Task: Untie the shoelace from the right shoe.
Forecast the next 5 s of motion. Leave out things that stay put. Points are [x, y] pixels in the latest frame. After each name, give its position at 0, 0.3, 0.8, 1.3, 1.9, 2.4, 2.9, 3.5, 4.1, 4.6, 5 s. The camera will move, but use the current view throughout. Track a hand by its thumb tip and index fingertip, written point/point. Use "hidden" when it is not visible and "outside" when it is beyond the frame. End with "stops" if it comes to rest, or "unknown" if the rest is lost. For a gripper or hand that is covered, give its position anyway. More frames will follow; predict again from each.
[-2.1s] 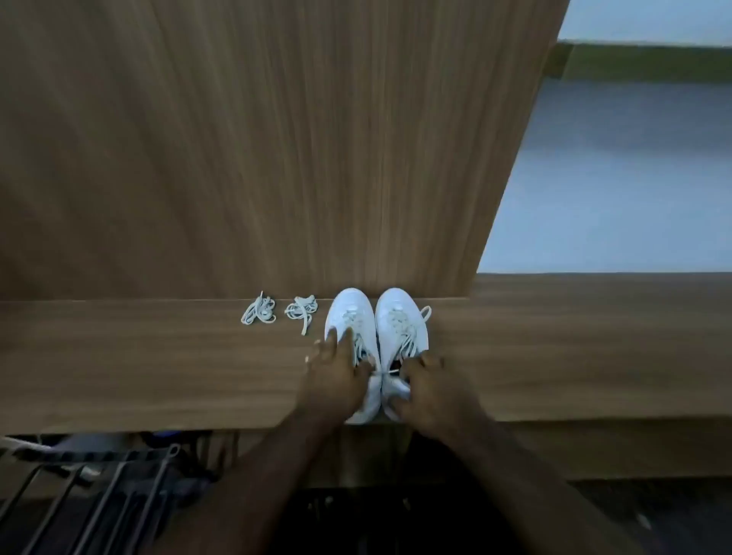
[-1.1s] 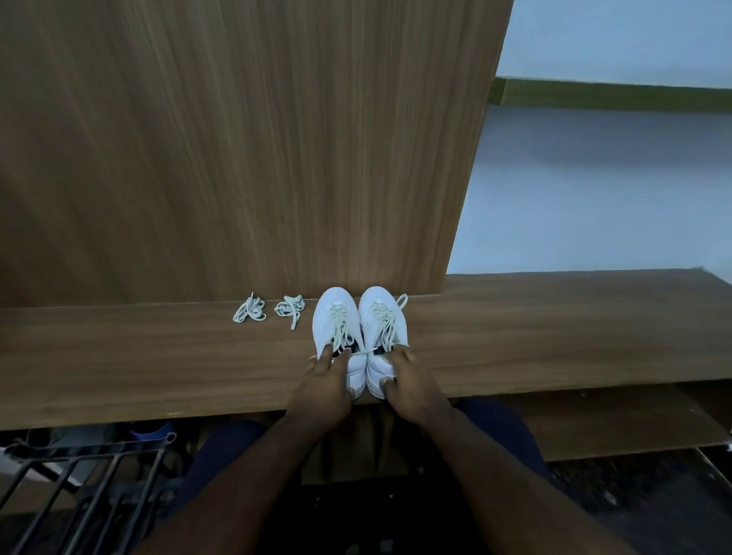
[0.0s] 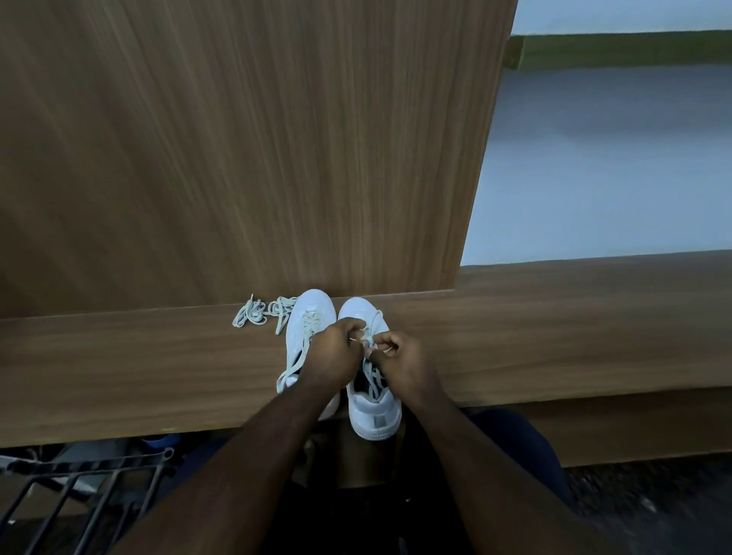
white sneaker: [368, 368] [371, 367] [370, 385] stops
white shoelace: [369, 347] [372, 349] [372, 368] [373, 379] [374, 378] [376, 379] [377, 372] [377, 370] [373, 367] [367, 362] [362, 361]
left hand: [359, 343]/[363, 325] [365, 337]/[374, 332] [369, 350]/[371, 353] [360, 365]/[369, 364] [365, 359]/[370, 360] [370, 358]/[374, 362] [367, 354]/[367, 360] [370, 356]/[381, 347] [346, 358]/[358, 354] [340, 308]/[355, 324] [292, 280]/[300, 287]
right hand: [370, 350]/[370, 344] [368, 338]/[371, 345] [370, 351]/[366, 345] [379, 363]/[376, 362] [373, 359]/[372, 359] [380, 360]/[377, 356] [384, 352]/[382, 350] [390, 346]/[396, 325] [386, 355]/[392, 337] [374, 377]/[376, 349] [375, 374]/[374, 346]

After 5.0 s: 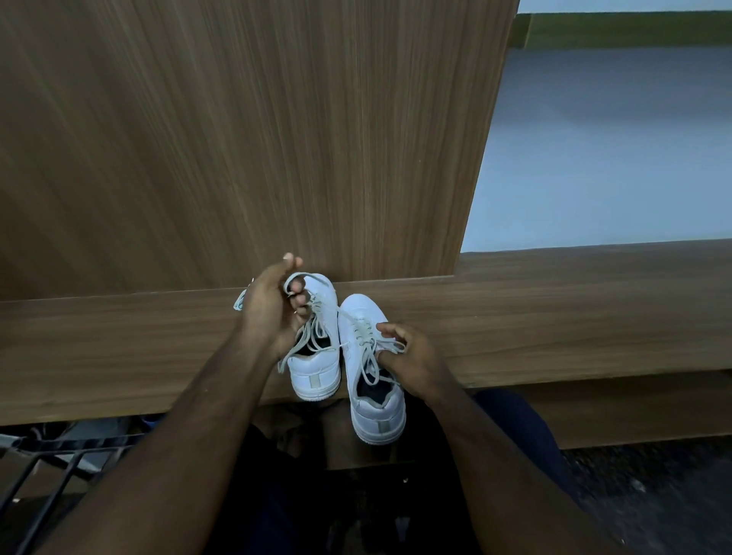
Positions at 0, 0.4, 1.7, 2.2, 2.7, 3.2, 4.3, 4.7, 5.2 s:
white sneaker: [371, 368] [370, 368] [372, 366] [371, 366] [370, 366] [371, 367] [374, 384] stops
white shoelace: [365, 340] [359, 334] [375, 343] [359, 326] [358, 325] [383, 336] [374, 355] [370, 347] [364, 344]
left hand: [295, 259]/[303, 266] [330, 297]/[320, 278] [355, 345]/[359, 340] [321, 280]/[320, 265] [328, 299]/[322, 275] [358, 349]/[346, 316] [372, 368]/[372, 346] [354, 348]/[352, 348] [350, 340]/[350, 333]
right hand: [377, 354]/[375, 327] [363, 323]/[362, 326] [400, 346]/[395, 332] [369, 352]/[372, 339] [365, 351]/[374, 323] [422, 331]/[432, 302] [379, 371]/[389, 340] stops

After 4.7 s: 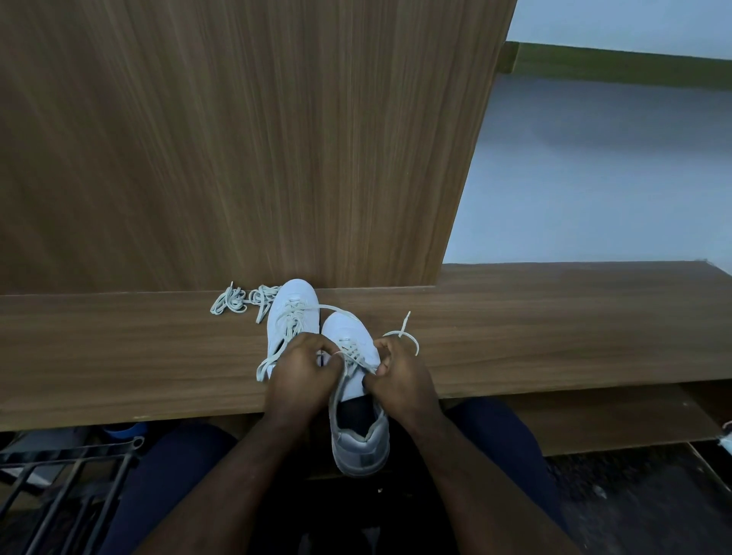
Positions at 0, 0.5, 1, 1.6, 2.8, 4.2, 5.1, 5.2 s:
white shoelace: [353, 356] [348, 353] [351, 354] [354, 355] [340, 362] [349, 357] stops
left hand: [337, 357]/[336, 357] [334, 349]/[334, 342] [343, 357]/[339, 340] [355, 373]/[351, 371] [317, 338]/[317, 343] [337, 380]/[329, 363] stops
right hand: [369, 380]/[372, 347] [367, 380]/[371, 348] [365, 379]/[368, 350] [363, 377]/[368, 353] [366, 380]/[368, 354] [370, 353]/[368, 347] [381, 344]/[379, 341] [368, 357]/[364, 337]

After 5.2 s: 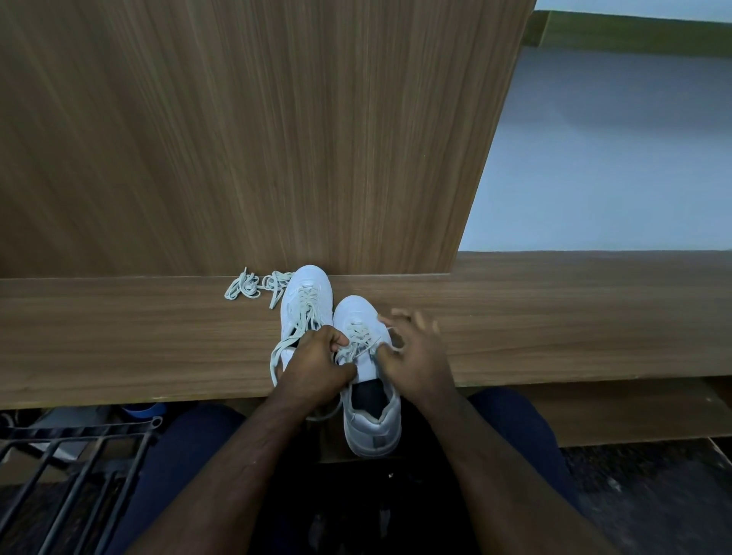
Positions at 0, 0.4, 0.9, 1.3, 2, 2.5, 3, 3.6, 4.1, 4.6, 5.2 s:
left hand: [351, 368]/[346, 346] [352, 369]/[346, 345] [352, 368]/[346, 347] [353, 369]/[346, 347] [354, 372]/[352, 345] [353, 362]/[352, 338] [343, 331]/[340, 332] [349, 330]/[351, 313] [358, 333]/[358, 315] [365, 338]/[365, 318] [366, 334]/[364, 329]
right hand: [382, 344]/[378, 323] [383, 344]/[379, 329] [365, 361]/[361, 346] [365, 361]/[362, 352] [375, 359]/[377, 333] [385, 355]/[390, 340] [384, 354]/[389, 340] [383, 357]/[385, 343] stops

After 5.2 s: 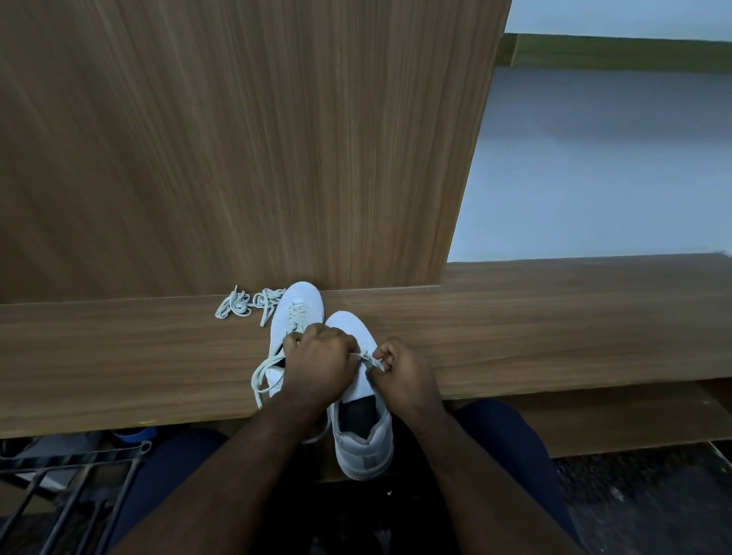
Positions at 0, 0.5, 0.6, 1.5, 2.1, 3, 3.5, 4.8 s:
white shoelace: [360, 357] [360, 356] [346, 354] [345, 359] [342, 359] [345, 354] stops
left hand: [354, 350]/[353, 345] [350, 349]/[352, 345] [327, 329]/[330, 326] [337, 379]/[332, 357] stops
right hand: [372, 372]/[373, 361] [372, 371]/[374, 362] [372, 371]/[373, 361] [353, 369]/[348, 346] [352, 364]/[350, 363] [367, 354]/[365, 356] [384, 342]/[381, 343] [389, 336]/[387, 331]

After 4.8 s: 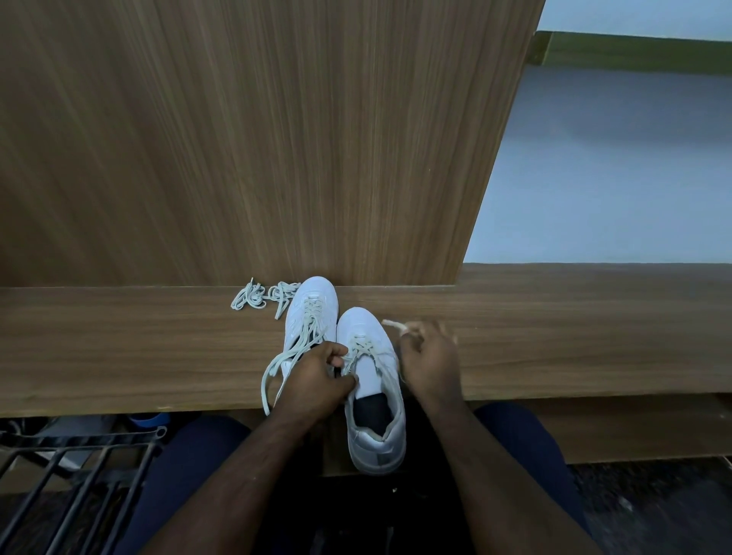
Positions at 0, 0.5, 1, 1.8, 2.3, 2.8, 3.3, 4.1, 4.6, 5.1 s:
white shoelace: [363, 350] [361, 352] [361, 352] [364, 348] [360, 347] [358, 346] [357, 347] [367, 347] [362, 347] [344, 345]
left hand: [352, 376]/[346, 353] [346, 380]/[348, 358] [332, 379]/[332, 362] [344, 339]/[343, 345] [334, 327]/[334, 336] [330, 318]/[326, 326] [323, 315]/[318, 319] [359, 338]/[353, 339] [352, 337]/[350, 340] [286, 292]/[283, 292]
right hand: [405, 333]/[403, 328] [391, 361]/[391, 341] [396, 360]/[393, 351] [385, 362]/[385, 360] stops

